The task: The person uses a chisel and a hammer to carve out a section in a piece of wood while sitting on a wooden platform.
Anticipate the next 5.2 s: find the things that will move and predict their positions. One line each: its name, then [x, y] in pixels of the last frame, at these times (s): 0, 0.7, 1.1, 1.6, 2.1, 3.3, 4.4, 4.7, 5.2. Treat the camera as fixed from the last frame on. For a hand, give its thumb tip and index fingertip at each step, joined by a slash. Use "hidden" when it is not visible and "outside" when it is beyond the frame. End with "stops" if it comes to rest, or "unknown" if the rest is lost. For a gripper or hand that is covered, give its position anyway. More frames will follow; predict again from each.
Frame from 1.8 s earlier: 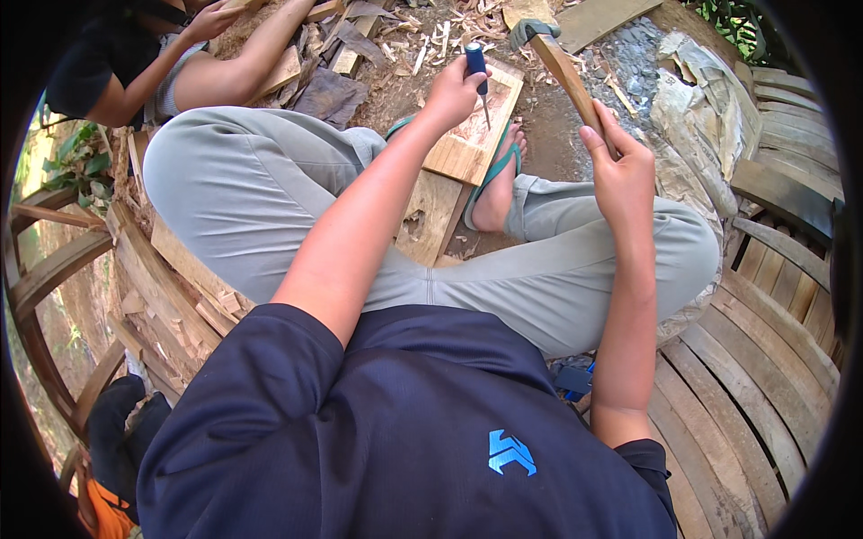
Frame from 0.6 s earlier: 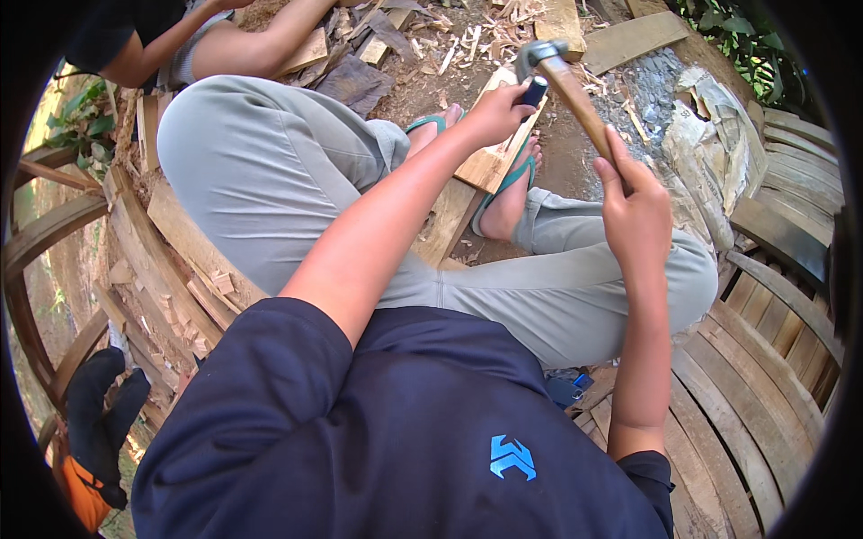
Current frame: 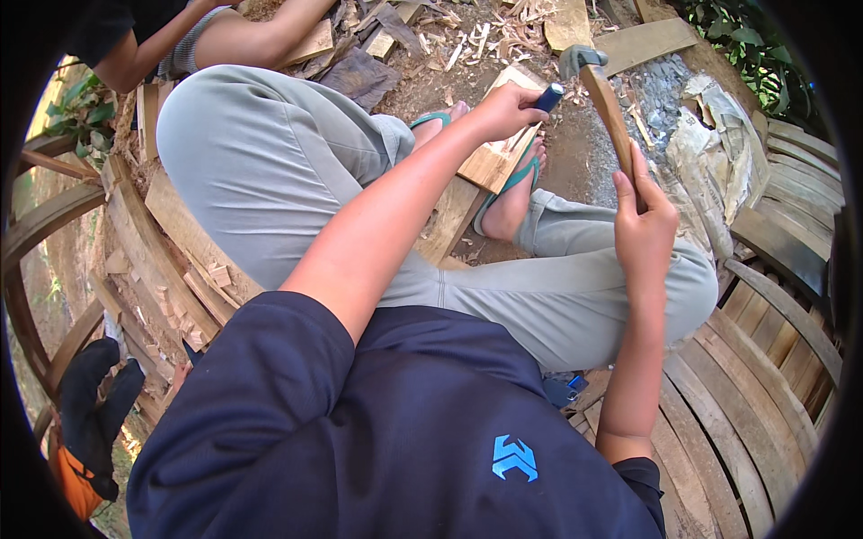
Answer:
blue-handled chisel: [531, 112] [529, 114] [538, 123] [535, 119] [519, 85] [531, 102] [516, 91] [521, 90] [533, 98]
claw hammer with wooden handle: [608, 110] [603, 133] [593, 133] [594, 131] [618, 119] [588, 109] [617, 104] [610, 108] [593, 93]
left hand: [546, 118]/[548, 109] [543, 120]/[548, 109] [551, 131]/[555, 115] [546, 124]/[550, 107] [523, 81]/[524, 70] [536, 109]/[536, 97] [528, 89]/[523, 75] [533, 87]/[529, 78] [545, 103]/[543, 92]
right hand: [616, 176]/[627, 148] [614, 193]/[626, 163] [601, 185]/[614, 158] [603, 182]/[615, 157] [624, 175]/[636, 152] [606, 159]/[615, 134] [624, 151]/[636, 129] [616, 151]/[628, 129] [606, 147]/[614, 120]

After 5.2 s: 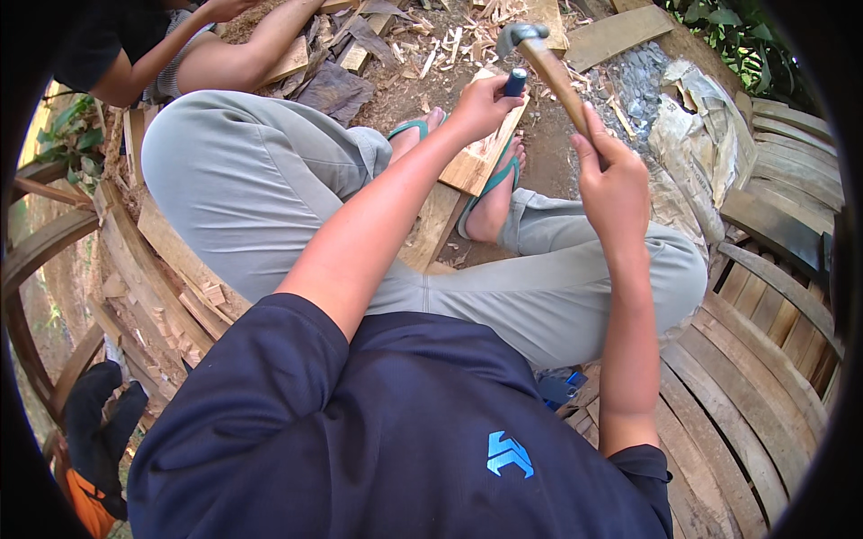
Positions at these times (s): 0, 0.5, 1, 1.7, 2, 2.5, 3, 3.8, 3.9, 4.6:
blue-handled chisel: [507, 98] [514, 104] [515, 108] [495, 82] [498, 89] [500, 90] [510, 96] [522, 112] [514, 100] [508, 89]
claw hammer with wooden handle: [562, 88] [574, 100] [569, 109] [590, 103] [586, 106] [564, 94] [558, 107] [576, 102] [577, 102] [564, 103]
left hand: [519, 102]/[517, 92] [531, 116]/[526, 94] [535, 119]/[531, 100] [505, 78]/[502, 70] [509, 86]/[505, 77] [513, 91]/[509, 81] [524, 103]/[517, 90] [530, 118]/[530, 98] [528, 108]/[526, 90] [519, 92]/[516, 74]
right hand: [580, 141]/[587, 113] [583, 155]/[590, 130] [586, 156]/[597, 130] [597, 147]/[610, 128] [594, 147]/[606, 123] [579, 143]/[588, 115] [576, 154]/[583, 129] [587, 150]/[600, 127] [587, 149]/[601, 126] [577, 145]/[588, 121]

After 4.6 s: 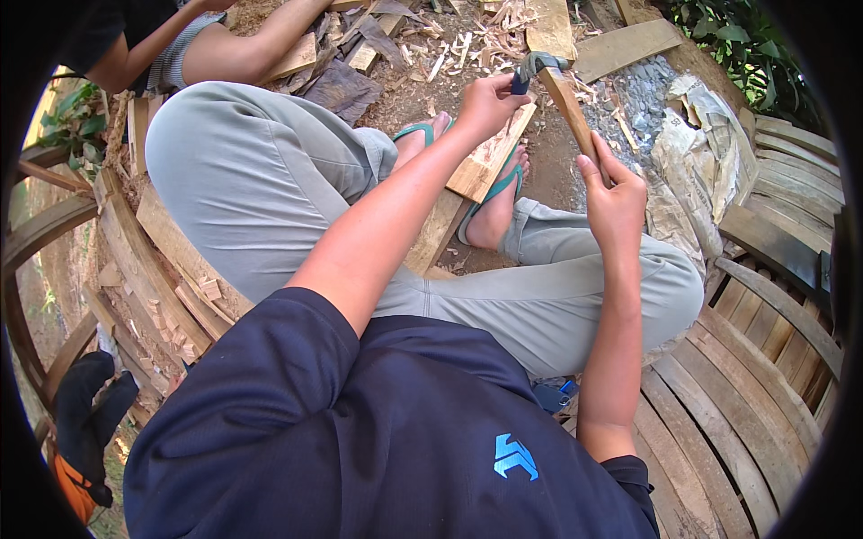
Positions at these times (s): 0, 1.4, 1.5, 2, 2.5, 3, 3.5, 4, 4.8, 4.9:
blue-handled chisel: [516, 97] [514, 95] [516, 95] [521, 102] [531, 111] [518, 96] [513, 92] [520, 97] [529, 119] [529, 117]
claw hammer with wooden handle: [573, 115] [566, 110] [569, 110] [562, 109] [580, 121] [586, 114] [580, 113] [572, 104] [586, 113] [595, 102]
left hand: [528, 101]/[525, 82] [525, 96]/[522, 84] [527, 97]/[524, 86] [537, 107]/[530, 89] [545, 120]/[542, 99] [525, 104]/[529, 85] [520, 93]/[521, 78] [528, 99]/[529, 85] [541, 127]/[544, 101] [538, 125]/[542, 101]
right hand: [584, 158]/[595, 134] [579, 155]/[588, 131] [581, 155]/[590, 130] [582, 163]/[592, 133] [596, 175]/[608, 147] [593, 164]/[606, 140] [590, 159]/[601, 135] [585, 161]/[592, 134] [597, 165]/[610, 140] [601, 158]/[613, 133]

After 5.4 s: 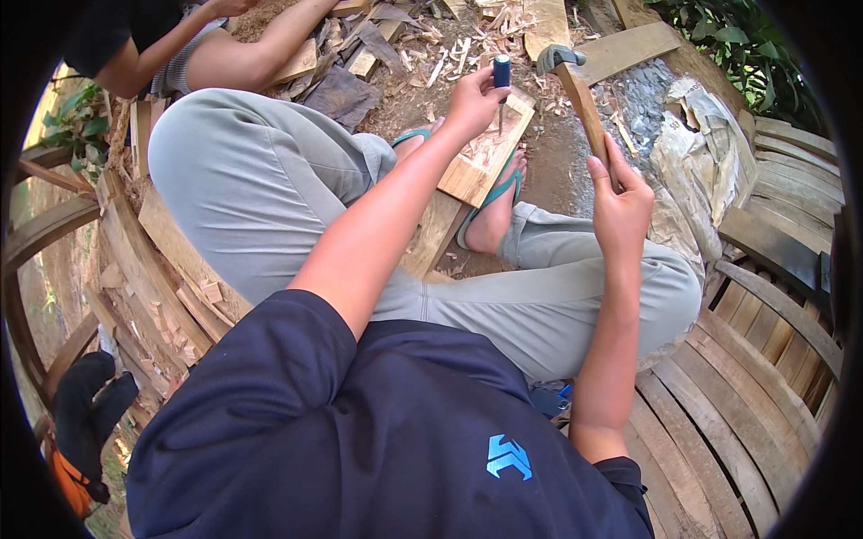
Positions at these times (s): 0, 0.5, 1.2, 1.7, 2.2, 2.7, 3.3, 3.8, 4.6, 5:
blue-handled chisel: [502, 90] [510, 100] [517, 99] [510, 98] [507, 98] [510, 102] [530, 121] [506, 98] stops
claw hammer with wooden handle: [587, 112] [578, 110] [559, 105] [557, 109] [543, 107] [543, 114] [569, 113] [584, 109] [566, 109] [551, 107]
left hand: [509, 91]/[506, 74] [517, 100]/[517, 82] [525, 102]/[522, 81] [518, 100]/[515, 88] [515, 99]/[512, 82] [531, 113]/[527, 95] [540, 129]/[542, 106] [511, 101]/[510, 86] [508, 94]/[507, 78] [510, 100]/[510, 84]
right hand: [594, 161]/[608, 139] [588, 158]/[600, 133] [578, 152]/[584, 124] [573, 156]/[581, 131] [564, 148]/[567, 121] [565, 158]/[570, 130] [584, 169]/[598, 140] [590, 161]/[605, 136] [576, 157]/[588, 130] [565, 155]/[573, 127]

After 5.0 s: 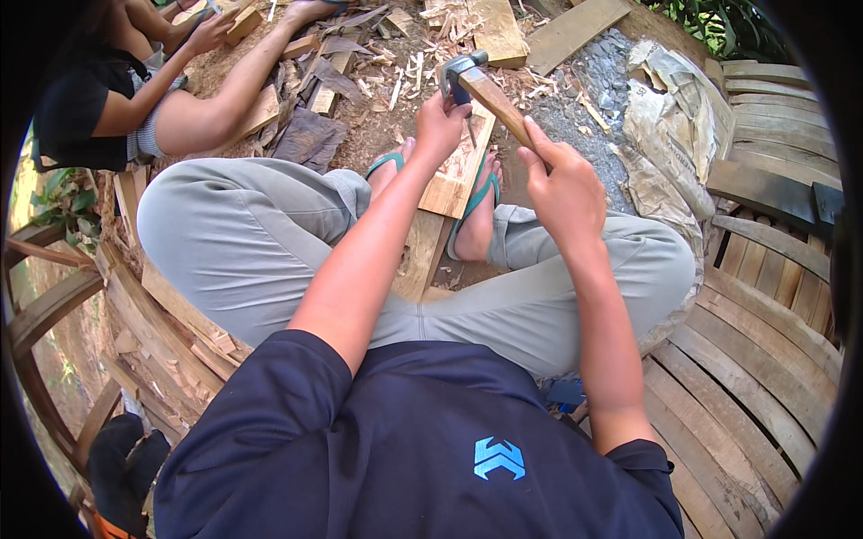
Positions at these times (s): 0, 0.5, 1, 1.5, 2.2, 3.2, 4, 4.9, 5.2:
blue-handled chisel: [464, 108] [475, 109] [477, 112] [482, 123] [438, 98] [463, 84] [457, 91] [442, 98] [444, 97]
claw hammer with wooden handle: [503, 108] [507, 101] [516, 102] [524, 102] [533, 111] [531, 43] [492, 34] [463, 37] [458, 34]
left hand: [468, 107]/[465, 92] [482, 113]/[478, 91] [484, 116]/[480, 93] [493, 133]/[491, 110] [445, 92]/[430, 79] [468, 66]/[460, 66] [460, 74]/[450, 73] [440, 81]/[433, 85] [444, 80]/[436, 83]
right hand: [527, 153]/[530, 122] [530, 147]/[531, 116] [536, 154]/[540, 126] [540, 156]/[547, 127] [548, 153]/[559, 127] [558, 59]/[556, 42] [517, 41]/[512, 36] [488, 41]/[488, 42] [484, 39]/[484, 41]

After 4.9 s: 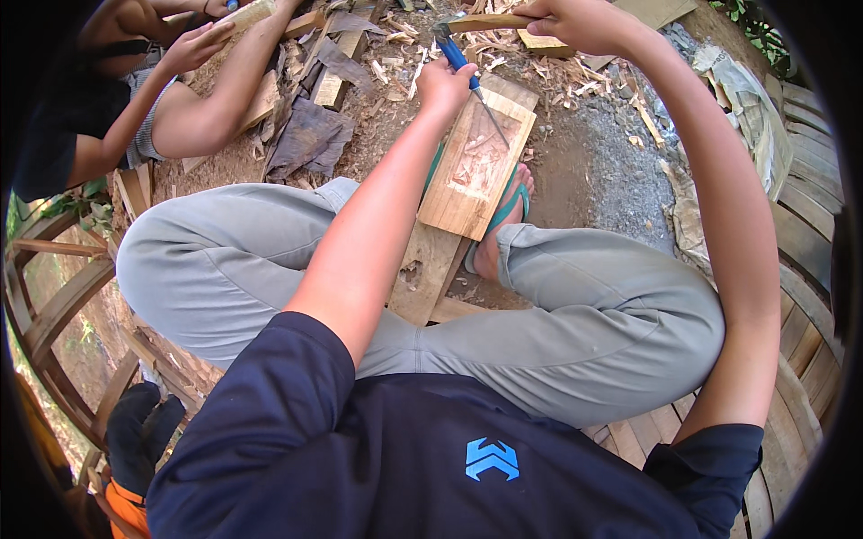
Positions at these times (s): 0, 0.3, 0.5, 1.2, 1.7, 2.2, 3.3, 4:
blue-handled chisel: [475, 86] [476, 86] [476, 82] [500, 78] [501, 80] [505, 80] [502, 94] [499, 85]
claw hammer with wooden handle: [502, 22] [495, 17] [494, 20] [532, 9] [533, 17] [541, 13] [554, 37] [659, 85]
left hand: [473, 66]/[465, 69] [478, 66]/[468, 69] [478, 69]/[466, 70] [508, 63]/[492, 55] [510, 64]/[495, 56] [515, 63]/[503, 62] [520, 84]/[507, 73] [501, 74]/[493, 56]
right hand: [533, 30]/[534, 30] [529, 27]/[528, 28] [528, 28]/[529, 27] [563, 24]/[563, 22] [571, 33]/[569, 30] [573, 29]/[565, 13] [581, 45]/[570, 28] [700, 146]/[699, 100]

